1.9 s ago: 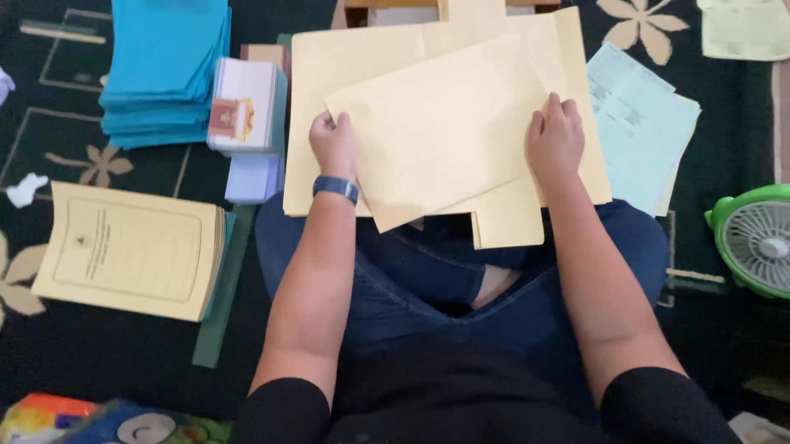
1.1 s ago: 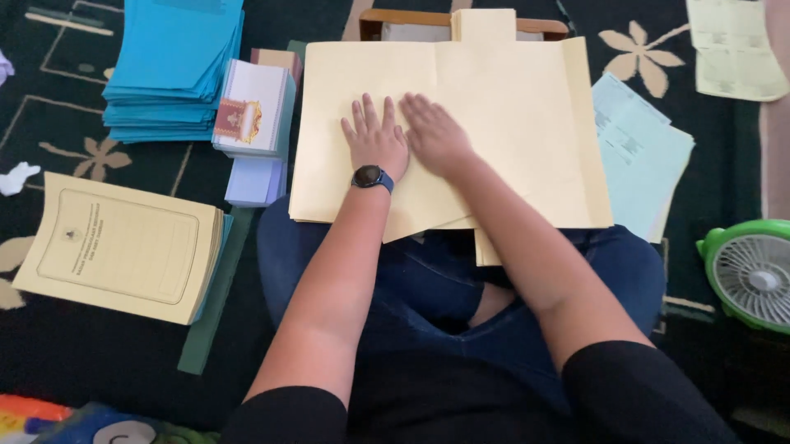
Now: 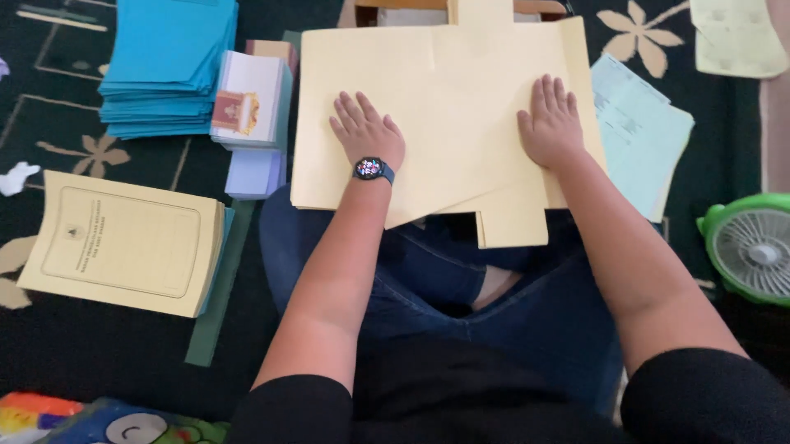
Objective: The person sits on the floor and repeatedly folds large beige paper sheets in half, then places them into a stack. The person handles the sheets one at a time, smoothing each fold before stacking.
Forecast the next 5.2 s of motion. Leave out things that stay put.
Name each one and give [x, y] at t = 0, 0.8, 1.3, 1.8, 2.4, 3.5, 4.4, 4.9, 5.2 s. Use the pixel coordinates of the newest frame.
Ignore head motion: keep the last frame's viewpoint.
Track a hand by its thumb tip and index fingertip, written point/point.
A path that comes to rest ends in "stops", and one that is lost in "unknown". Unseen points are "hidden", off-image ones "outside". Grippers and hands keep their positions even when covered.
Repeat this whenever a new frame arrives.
beige paper folder: [449, 131] [452, 135] [461, 132] [448, 136] [112, 190] [140, 245] [148, 244] [146, 241] [113, 250]
left hand: [386, 118]/[356, 93] [389, 124]/[364, 102] [411, 203]/[411, 203] [346, 232]/[348, 218] [50, 335]/[45, 317] [190, 307]/[152, 312] [191, 306]/[158, 310] [193, 303]/[161, 305] [187, 310]/[167, 312]
right hand: [523, 109]/[539, 80] [520, 130]/[539, 102] [586, 121]/[628, 96] [495, 169]/[494, 139] [140, 145]/[121, 147] [176, 201]/[176, 206] [188, 209]/[169, 182] [201, 207]/[193, 193] [200, 201]/[183, 164]

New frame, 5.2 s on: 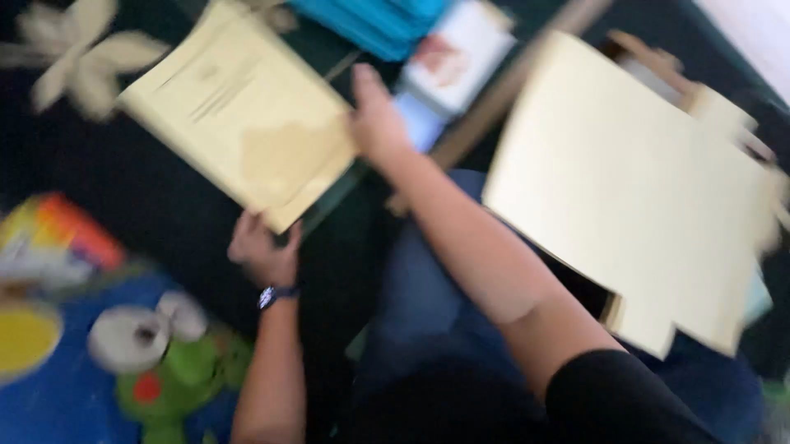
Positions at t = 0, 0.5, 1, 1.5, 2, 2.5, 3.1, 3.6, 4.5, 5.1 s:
beige paper folder: [636, 191] [636, 191] [625, 189] [622, 189] [618, 181] [618, 176] [629, 170] [595, 141] [577, 126] [565, 128]
left hand: [297, 221]/[276, 212] [436, 206]/[448, 201] [649, 343]/[665, 306] [680, 299]/[725, 285] [652, 296]/[666, 277] [643, 301]/[651, 278] [677, 306]/[698, 291] [624, 271]/[646, 263] [623, 296]/[648, 299] [627, 294]/[664, 303]
right hand: [352, 115]/[360, 68] [673, 333]/[689, 306] [666, 351]/[692, 329] [701, 317]/[733, 308] [644, 308]/[670, 287] [650, 326]/[684, 307] [691, 306]/[697, 292] [724, 336]/[752, 326] [697, 251]/[715, 231] [741, 196]/[760, 178]

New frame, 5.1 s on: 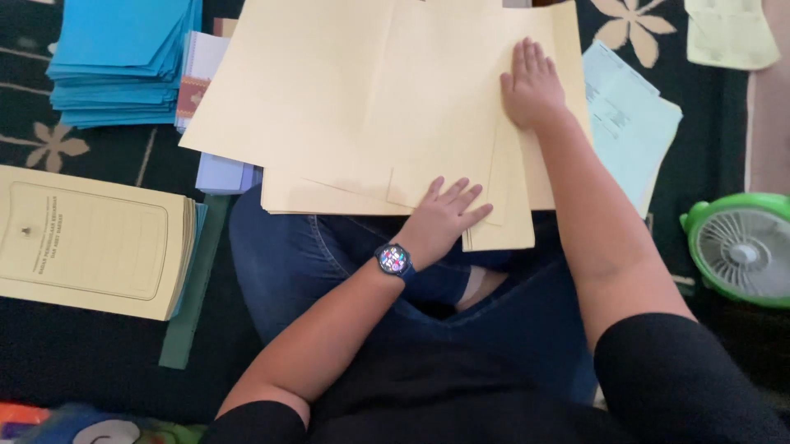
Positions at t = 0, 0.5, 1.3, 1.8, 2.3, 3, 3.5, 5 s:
beige paper folder: [368, 92] [372, 97] [546, 187] [442, 129] [442, 130] [435, 129] [444, 130] [452, 127]
left hand: [458, 215]/[489, 206] [465, 212]/[495, 195] [399, 216]/[418, 211] [343, 103]/[350, 91] [406, 128]/[368, 94] [387, 127]/[361, 94] [385, 131]/[358, 97] [376, 130]/[349, 98]
right hand: [506, 71]/[520, 43] [495, 107]/[513, 77] [620, 170]/[623, 138] [551, 116]/[554, 103] [509, 104]/[530, 73] [493, 63]/[522, 35] [510, 109]/[531, 76] [432, 89]/[433, 58]

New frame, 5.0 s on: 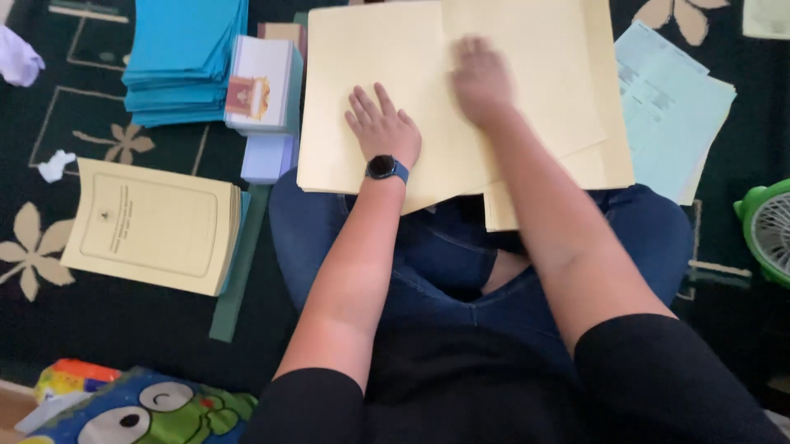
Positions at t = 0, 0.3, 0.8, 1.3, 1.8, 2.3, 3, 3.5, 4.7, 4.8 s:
beige paper folder: [475, 109] [470, 119] [469, 117] [455, 172] [138, 135] [154, 212] [153, 226] stops
left hand: [400, 113]/[375, 84] [410, 118]/[379, 92] [435, 192]/[432, 188] [367, 229]/[383, 206] [157, 278]/[150, 259] [179, 317]/[155, 313] [210, 285]/[171, 288] [214, 283]/[182, 283] [234, 211]/[239, 192] [374, 153]/[381, 137]
right hand: [455, 72]/[457, 42] [540, 92]/[568, 63] [550, 128]/[587, 105] [515, 168]/[562, 140] [285, 158]/[295, 163] [209, 177]/[203, 173] [219, 183]/[215, 174] [210, 186]/[195, 165] [520, 179]/[520, 168] [520, 206]/[523, 176]

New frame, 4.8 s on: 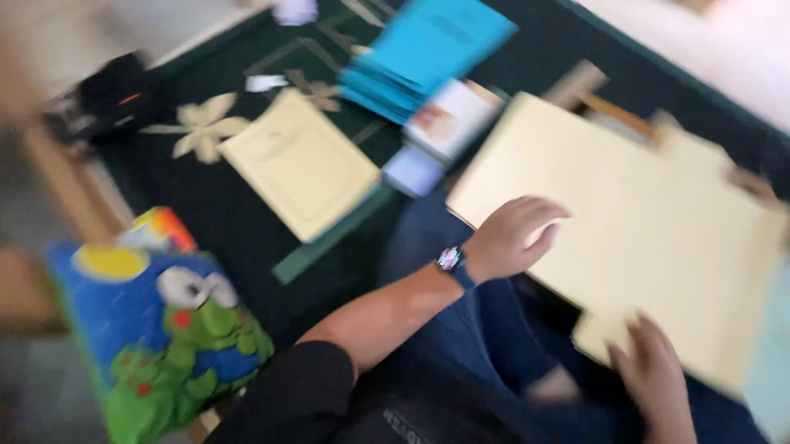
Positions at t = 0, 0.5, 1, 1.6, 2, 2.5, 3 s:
beige paper folder: [623, 234] [575, 226] [577, 232] [577, 226] [579, 224] [575, 228] [578, 232]
left hand: [553, 225]/[569, 218] [592, 361]/[633, 310] [627, 331]/[638, 314] [592, 294]/[612, 303] [585, 285]/[596, 298] [590, 282]/[604, 279] [605, 340]/[626, 307]
right hand: [612, 348]/[629, 325] [617, 379]/[647, 334] [663, 343]/[668, 347] [617, 303]/[646, 287] [617, 296]/[649, 281] [641, 300]/[684, 287] [677, 311]/[729, 313]

